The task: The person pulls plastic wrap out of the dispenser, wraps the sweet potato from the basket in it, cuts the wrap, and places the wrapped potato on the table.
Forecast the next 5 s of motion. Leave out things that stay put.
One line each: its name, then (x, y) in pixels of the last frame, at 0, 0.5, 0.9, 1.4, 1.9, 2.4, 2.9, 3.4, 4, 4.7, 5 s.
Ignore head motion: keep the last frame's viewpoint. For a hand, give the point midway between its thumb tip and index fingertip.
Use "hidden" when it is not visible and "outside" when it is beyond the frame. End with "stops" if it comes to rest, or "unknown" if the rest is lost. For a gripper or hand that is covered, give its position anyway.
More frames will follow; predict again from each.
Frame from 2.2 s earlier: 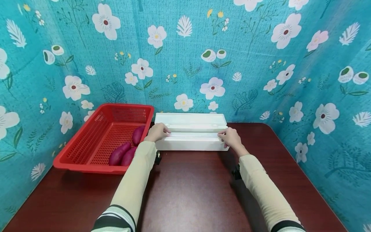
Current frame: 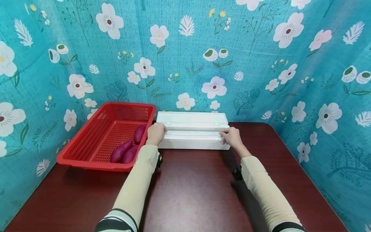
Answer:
clear plastic wrap sheet: hidden hidden hidden hidden (194, 132) (193, 131) (194, 127) (195, 123) (196, 119) (197, 115) (197, 114)
left hand: (168, 131) (170, 130) (169, 130) (169, 128) (167, 125) (167, 123) (167, 118) (168, 112) (168, 104) (168, 96) (168, 94)
right hand: (223, 133) (223, 132) (224, 132) (226, 132) (226, 129) (226, 127) (227, 121) (229, 116) (234, 108) (236, 98) (238, 95)

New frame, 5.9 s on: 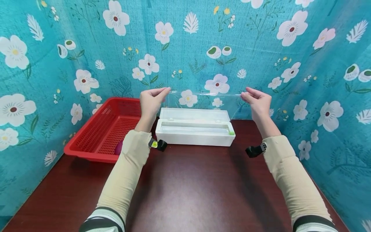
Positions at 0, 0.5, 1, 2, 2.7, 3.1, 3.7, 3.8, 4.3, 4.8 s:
clear plastic wrap sheet: (202, 108) (202, 110) (203, 108) (203, 141) (198, 171) (197, 174) (195, 174) stops
left hand: (171, 88) (170, 89) (170, 86) (165, 140) (164, 190) (164, 196) stops
right hand: (248, 89) (250, 90) (253, 87) (259, 140) (242, 188) (237, 195) (231, 191) stops

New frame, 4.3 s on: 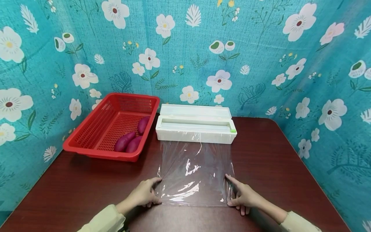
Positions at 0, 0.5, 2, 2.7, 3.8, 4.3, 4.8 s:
purple sweet potato: (124, 142) (124, 142) (124, 142) (124, 142) (125, 141) (122, 134) (127, 120)
left hand: (165, 191) (163, 191) (131, 133) (127, 137) (126, 140) (123, 131) (126, 118)

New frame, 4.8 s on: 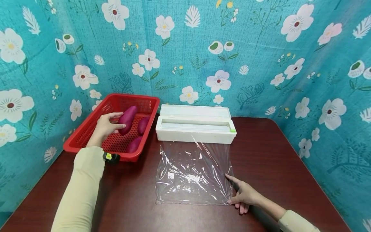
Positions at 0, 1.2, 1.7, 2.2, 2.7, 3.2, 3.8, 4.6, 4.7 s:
purple sweet potato: (127, 120) (187, 155) (197, 175) stops
left hand: (127, 119) (186, 154) (197, 173) (199, 173) (199, 172) (194, 168) (162, 201) stops

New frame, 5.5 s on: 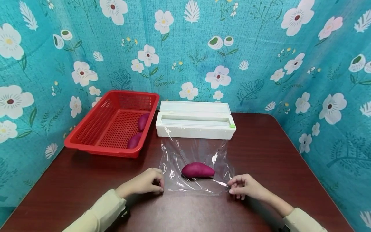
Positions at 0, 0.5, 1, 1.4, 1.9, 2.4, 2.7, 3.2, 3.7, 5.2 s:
clear plastic wrap sheet: (195, 162) (197, 160) (196, 159) (196, 158) (195, 158) (196, 158) (195, 156) (195, 156) (195, 154) (196, 153)
left hand: (165, 190) (167, 185) (168, 184) (168, 180) (166, 171) (166, 166) (166, 162) (170, 167) (177, 169) (185, 168)
right hand: (232, 190) (234, 186) (234, 183) (235, 181) (234, 179) (230, 173) (229, 172) (225, 170) (218, 171) (216, 167)

